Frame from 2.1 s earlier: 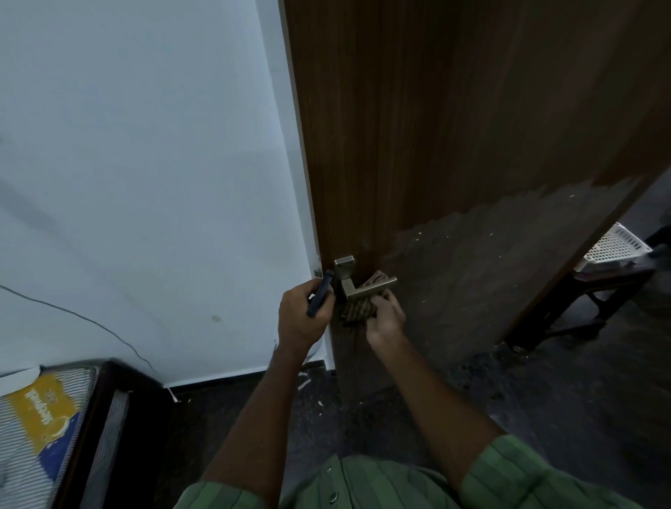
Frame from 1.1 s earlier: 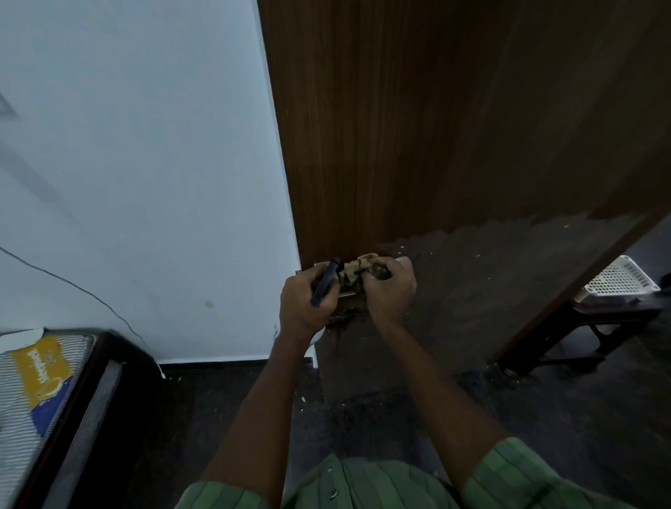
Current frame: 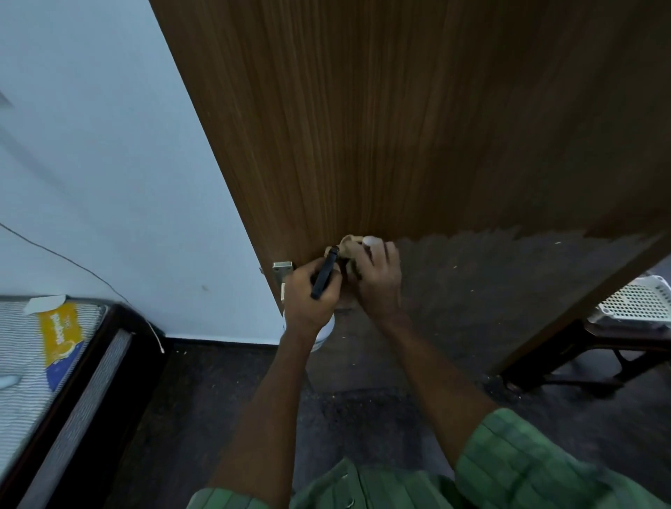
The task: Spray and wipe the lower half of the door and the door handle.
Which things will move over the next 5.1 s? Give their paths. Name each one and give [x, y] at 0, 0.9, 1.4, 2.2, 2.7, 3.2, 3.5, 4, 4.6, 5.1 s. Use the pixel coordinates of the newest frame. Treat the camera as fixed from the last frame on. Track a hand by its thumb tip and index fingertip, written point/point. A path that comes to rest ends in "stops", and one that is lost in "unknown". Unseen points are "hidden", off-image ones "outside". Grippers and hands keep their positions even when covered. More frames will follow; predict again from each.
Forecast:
white spray bottle with dark nozzle: [317, 299] [351, 291] [361, 296] [378, 284] [396, 289] [420, 282] [425, 282] [449, 285] [479, 285] [511, 280]
beige checked cloth: [353, 252] [396, 234] [401, 254] [422, 255] [436, 243] [451, 257] [477, 225] [479, 256] [503, 260] [562, 230]
left hand: [333, 265]/[334, 276] [365, 257]/[360, 274] [376, 266]/[372, 282] [391, 250]/[389, 267] [408, 258]/[406, 276] [433, 252]/[430, 271] [439, 249]/[432, 270] [459, 254]/[458, 273] [491, 250]/[488, 270] [520, 249]/[519, 267]
right hand: [358, 252]/[355, 243] [405, 235]/[405, 224] [416, 260]/[401, 245] [436, 251]/[427, 250] [456, 246]/[443, 242] [461, 262]/[452, 258] [500, 226]/[486, 222] [493, 257]/[482, 255] [514, 256]/[508, 259] [589, 228]/[569, 227]

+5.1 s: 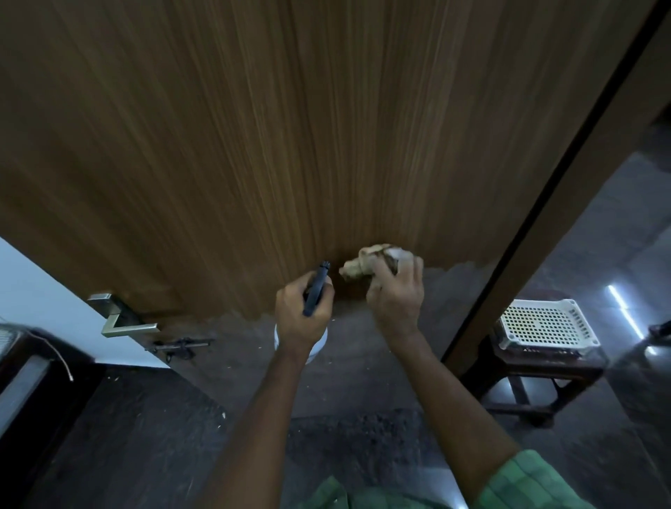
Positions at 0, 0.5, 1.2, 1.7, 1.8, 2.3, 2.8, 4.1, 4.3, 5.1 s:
white spray bottle with dark nozzle: [308, 314] [346, 314] [381, 310] [421, 305] [423, 308] [405, 332] [389, 351] [361, 350] [349, 345] [298, 348]
beige checked cloth: [366, 261] [399, 260] [440, 280] [496, 249] [494, 254] [466, 291] [446, 311] [403, 334] [391, 307] [343, 317]
left hand: [323, 282]/[318, 301] [359, 282]/[354, 301] [400, 279]/[393, 298] [445, 279]/[440, 295] [447, 282]/[441, 297] [435, 314]/[426, 326] [430, 341]/[418, 349] [384, 325]/[380, 340] [368, 317]/[362, 333] [316, 318]/[309, 334]
right hand: [389, 259]/[375, 258] [421, 260]/[407, 259] [452, 284]/[446, 278] [510, 263]/[504, 249] [503, 265]/[498, 253] [475, 307]/[469, 290] [452, 320]/[451, 310] [411, 335]/[409, 325] [402, 306]/[399, 305] [357, 315]/[351, 315]

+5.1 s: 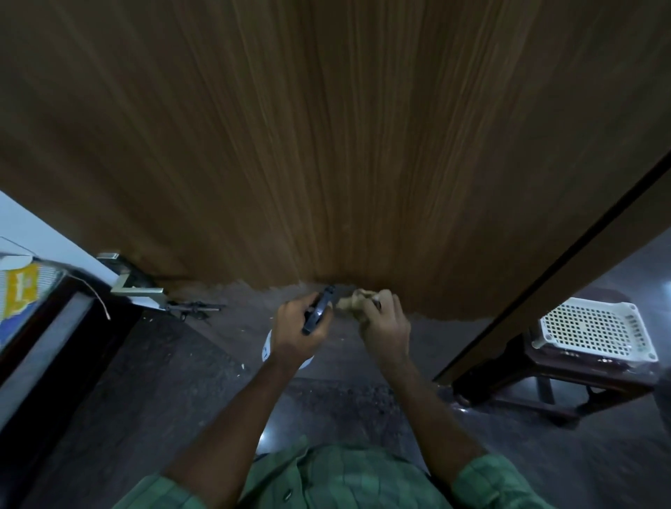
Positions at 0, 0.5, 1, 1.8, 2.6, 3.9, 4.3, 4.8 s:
white spray bottle with dark nozzle: [300, 334] [268, 333] [237, 333] [188, 343] [147, 331] [69, 336] [50, 338] [63, 333]
beige checked cloth: [355, 302] [316, 284] [298, 301] [265, 289] [211, 285] [126, 284] [149, 285] [160, 304]
left hand: [324, 303]/[314, 321] [291, 304]/[283, 321] [263, 305]/[254, 320] [218, 313]/[204, 332] [181, 307]/[169, 317] [94, 300]/[78, 316] [73, 297]/[62, 315] [81, 294]/[79, 306]
right hand: [372, 302]/[364, 302] [327, 281]/[321, 286] [305, 315]/[304, 290] [279, 301]/[270, 291] [221, 292]/[217, 287] [131, 291]/[134, 276] [156, 297]/[158, 279] [116, 287]/[124, 280]

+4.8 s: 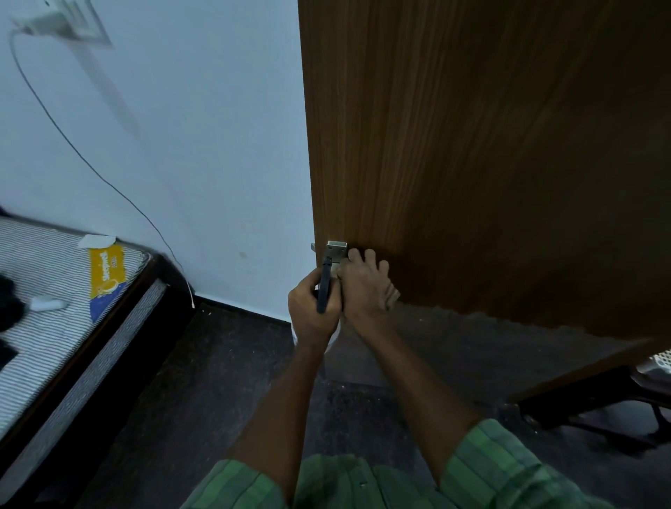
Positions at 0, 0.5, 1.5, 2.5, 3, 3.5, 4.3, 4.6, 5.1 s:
white spray bottle with dark nozzle: [319, 313] [327, 326] [345, 329] [312, 333] [296, 338] [291, 330] [302, 341] [303, 350] [299, 350]
beige checked cloth: [386, 294] [365, 278] [387, 281] [366, 296] [331, 292] [323, 292] [359, 321] [348, 316] [352, 333]
left hand: [334, 277]/[337, 288] [349, 299]/[346, 308] [369, 309]/[367, 315] [336, 306]/[331, 320] [317, 309]/[311, 331] [308, 307]/[302, 318] [335, 337]/[325, 336] [331, 338]/[325, 347] [327, 335]/[319, 347]
right hand: [344, 274]/[345, 268] [379, 288]/[373, 268] [400, 289]/[399, 271] [359, 301]/[345, 292] [342, 299]/[334, 285] [333, 298]/[318, 295] [375, 328]/[367, 320] [355, 324]/[348, 318] [356, 333]/[348, 328]

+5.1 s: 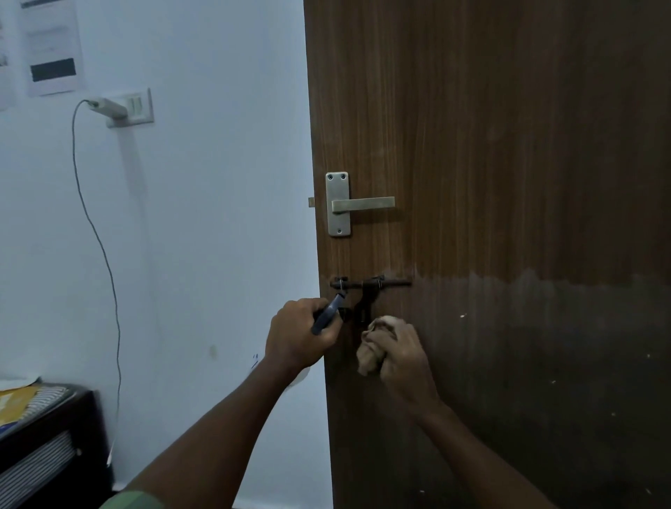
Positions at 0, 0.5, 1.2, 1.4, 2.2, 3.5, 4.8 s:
white spray bottle with dark nozzle: [297, 348] [292, 338] [290, 324] [292, 321] [280, 323] [288, 338] [375, 368]
beige checked cloth: [374, 344] [396, 321] [389, 251] [346, 264] [329, 265] [377, 313] [421, 343]
dark sliding door bolt with hasp: [368, 291] [358, 286] [354, 274] [348, 288] [380, 283] [361, 291] [361, 291]
left hand: [338, 313]/[329, 332] [333, 311]/[325, 326] [334, 293]/[326, 309] [331, 284]/[321, 303] [309, 276]/[305, 298] [323, 297]/[316, 317] [409, 317]/[406, 335]
right hand: [379, 345]/[367, 332] [397, 290]/[371, 303] [402, 254]/[401, 236] [357, 262]/[348, 257] [329, 268]/[318, 265] [401, 312]/[391, 302] [428, 347]/[414, 338]

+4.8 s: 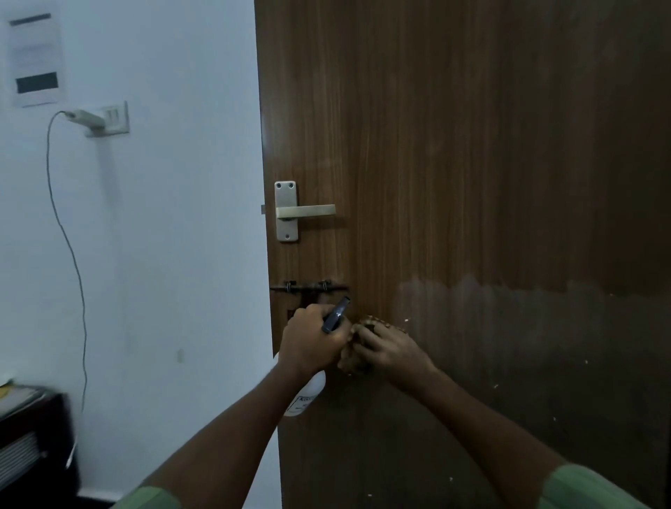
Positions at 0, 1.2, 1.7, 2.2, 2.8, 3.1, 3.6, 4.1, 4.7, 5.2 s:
white spray bottle with dark nozzle: [308, 367] [368, 370] [379, 350] [403, 361] [428, 368] [434, 370] [450, 371] [459, 351] [500, 348] [525, 345]
beige checked cloth: [363, 345] [414, 365] [427, 339] [475, 258] [471, 261] [476, 262] [476, 266] [498, 271] [532, 333] [563, 284]
left hand: [345, 319]/[339, 336] [411, 325]/[405, 340] [416, 304]/[409, 321] [464, 337]/[455, 334] [483, 333]/[472, 336] [488, 332]/[472, 332] [493, 321]/[485, 335] [492, 298]/[489, 316] [529, 297]/[529, 311] [563, 297]/[560, 312]
right hand: [369, 349]/[357, 341] [433, 372]/[410, 362] [440, 342]/[425, 332] [499, 259]/[480, 247] [494, 270]/[478, 254] [501, 270]/[480, 252] [496, 278]/[481, 259] [515, 291]/[498, 281] [546, 330]/[525, 318] [583, 290]/[570, 279]

